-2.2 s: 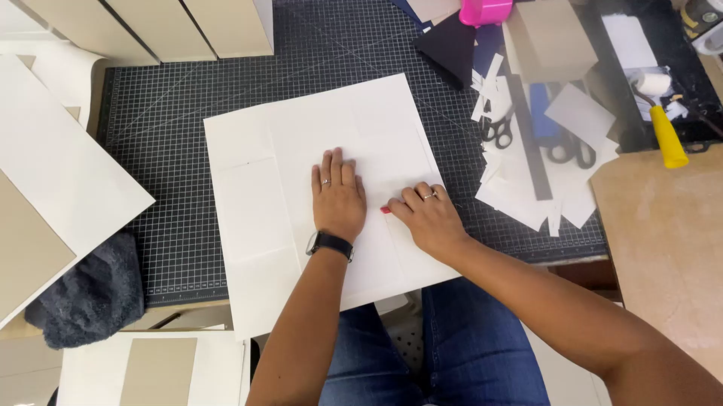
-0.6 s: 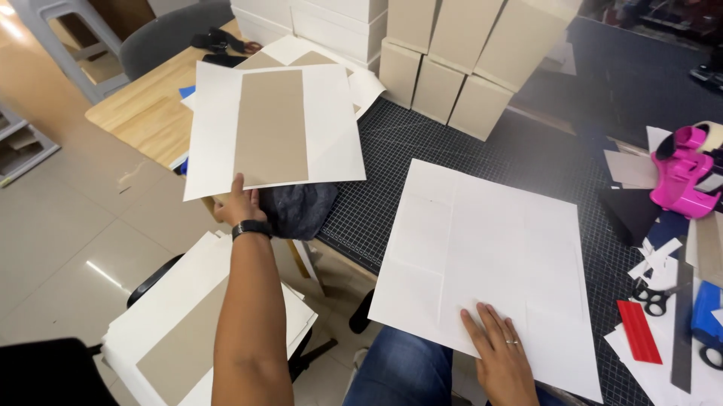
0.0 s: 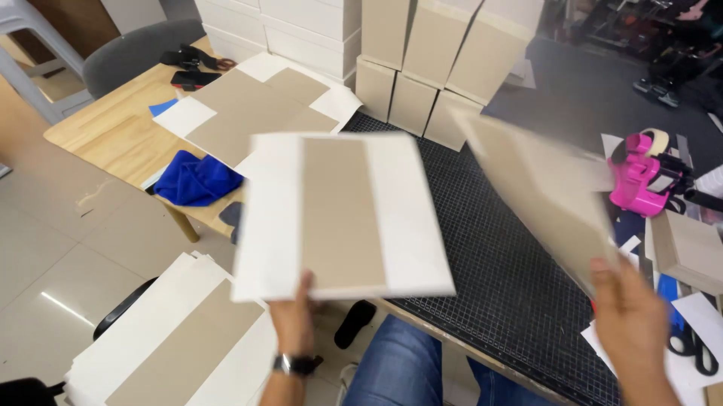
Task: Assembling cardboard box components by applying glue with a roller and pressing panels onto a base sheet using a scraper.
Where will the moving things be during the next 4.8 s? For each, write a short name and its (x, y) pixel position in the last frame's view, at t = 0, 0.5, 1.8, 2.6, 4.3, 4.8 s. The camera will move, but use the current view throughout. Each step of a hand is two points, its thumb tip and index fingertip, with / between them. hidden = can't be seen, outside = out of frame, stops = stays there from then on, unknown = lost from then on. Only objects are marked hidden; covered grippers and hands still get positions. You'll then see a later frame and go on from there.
large white sheet with cardboard backing: (548, 197) (475, 214) (238, 133) (260, 118) hidden hidden
white sheet with brown cardboard strip: (341, 214) (466, 303) (595, 265) stops
left hand: (309, 272)/(291, 267) (369, 335)/(357, 358) (204, 149)/(184, 150) (233, 146)/(197, 142) unknown
right hand: (599, 270)/(605, 251) (534, 289)/(525, 260) (463, 368)/(463, 349) (479, 368)/(491, 334) (665, 259)/(722, 252) (681, 260)/outside

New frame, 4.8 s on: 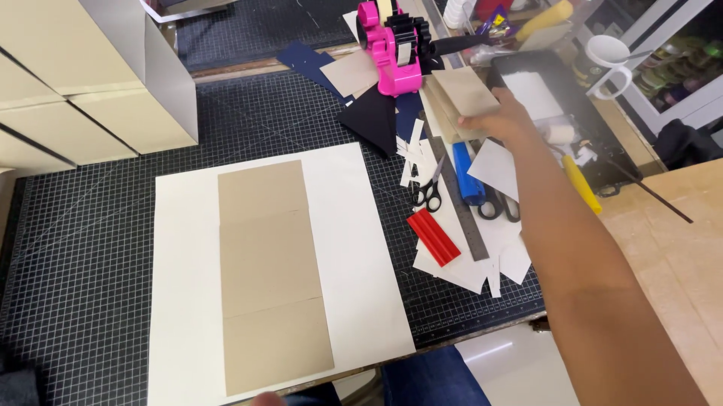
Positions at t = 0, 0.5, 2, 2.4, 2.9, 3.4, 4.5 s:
small cardboard panel: (467, 92) (506, 115) (677, 303) (660, 294) (657, 293) (656, 291) (633, 291)
small cardboard panel: hidden (497, 119) (712, 307) (684, 304) (679, 303) (678, 300) (701, 299)
right hand: (461, 125)/(494, 92) (502, 171)/(530, 130) (703, 349)/outside (685, 348)/outside (680, 348)/outside (693, 345)/outside (363, 376)/(356, 347)

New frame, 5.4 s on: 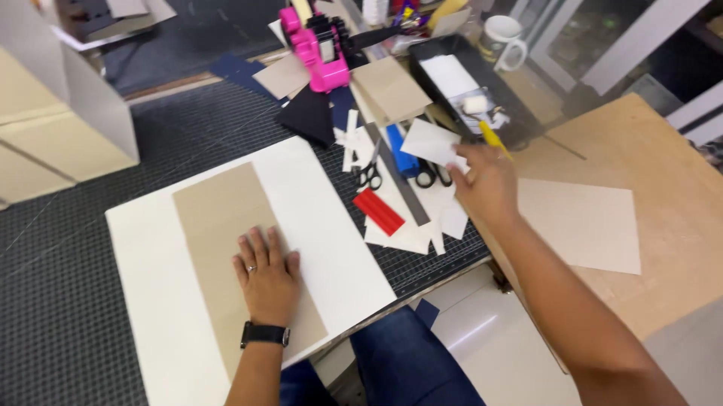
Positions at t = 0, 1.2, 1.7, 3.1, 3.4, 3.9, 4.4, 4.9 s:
glue roller with yellow handle: (488, 132) (510, 106) (477, 92) (499, 105) (489, 84) (501, 100) (498, 113) (494, 96)
left hand: (296, 255)/(272, 232) (287, 247)/(272, 222) stops
right hand: (448, 171)/(451, 151) (512, 114)/(509, 106) (477, 96)/(475, 89) (504, 104)/(501, 103) (491, 90)/(490, 85) (506, 103)/(503, 103) (507, 104)/(504, 108) (499, 99)/(500, 99)

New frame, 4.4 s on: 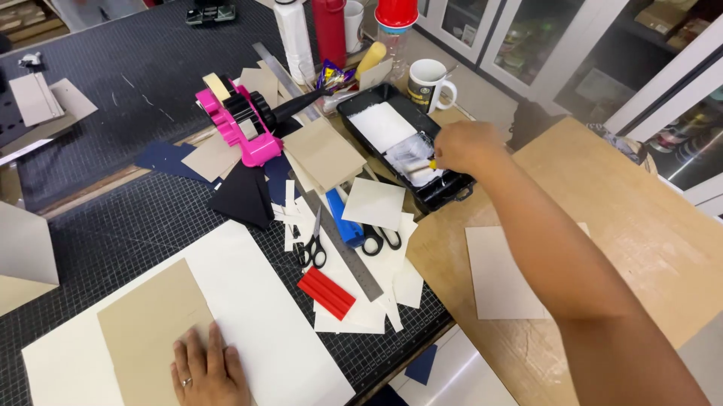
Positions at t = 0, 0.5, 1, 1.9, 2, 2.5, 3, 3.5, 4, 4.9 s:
glue roller with yellow handle: (435, 165) (428, 147) (433, 156) (559, 228) (580, 260) (561, 298) (565, 290) (585, 280) (602, 272) (642, 319)
right hand: (440, 156)/(440, 158) (432, 151)/(435, 149) (436, 161)/(435, 159) (576, 250)/(565, 223) (594, 284)/(585, 254) (574, 313)/(561, 293) (582, 307)/(567, 287) (601, 294)/(586, 278) (622, 290)/(609, 275) (672, 339)/(654, 326)

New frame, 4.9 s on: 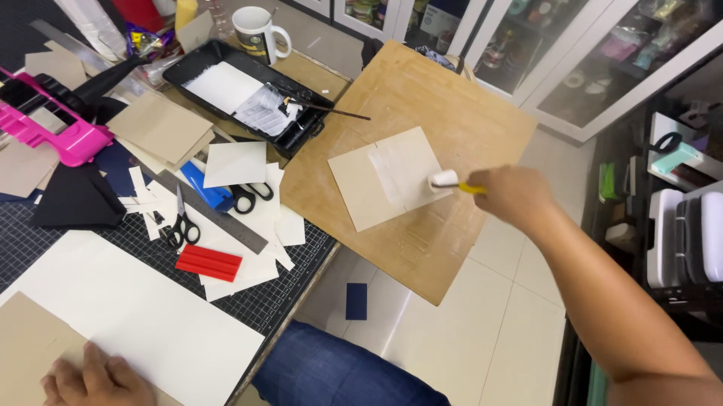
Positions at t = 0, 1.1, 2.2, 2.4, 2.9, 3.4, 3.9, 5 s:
glue roller with yellow handle: (468, 187) (463, 175) (443, 177) (426, 163) (412, 157) (400, 159) (392, 170) (372, 177)
left hand: (107, 358)/(90, 347) (109, 359)/(106, 359) (106, 357)/(89, 347) (106, 358)/(88, 350) stops
right hand: (486, 193)/(477, 190) (480, 182)/(475, 178) (456, 187)/(446, 176) (440, 178)/(429, 164) (428, 171)/(416, 158) (418, 173)/(406, 159) (412, 184)/(400, 171) (385, 188)/(377, 175)

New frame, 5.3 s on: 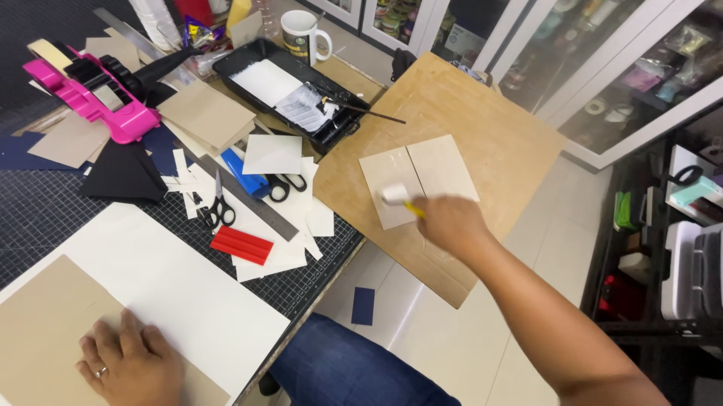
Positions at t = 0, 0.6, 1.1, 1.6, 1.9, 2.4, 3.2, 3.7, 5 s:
glue roller with yellow handle: (412, 209) (390, 178) (394, 191) (398, 200) (398, 209) (424, 221) (401, 169) (393, 175) (414, 168)
right hand: (428, 214)/(419, 205) (403, 194)/(399, 184) (408, 204)/(402, 194) (410, 210)/(404, 202) (418, 223)/(406, 209) (438, 225)/(428, 213) (414, 184)/(408, 176) (406, 190)/(400, 179) (427, 179)/(422, 172)

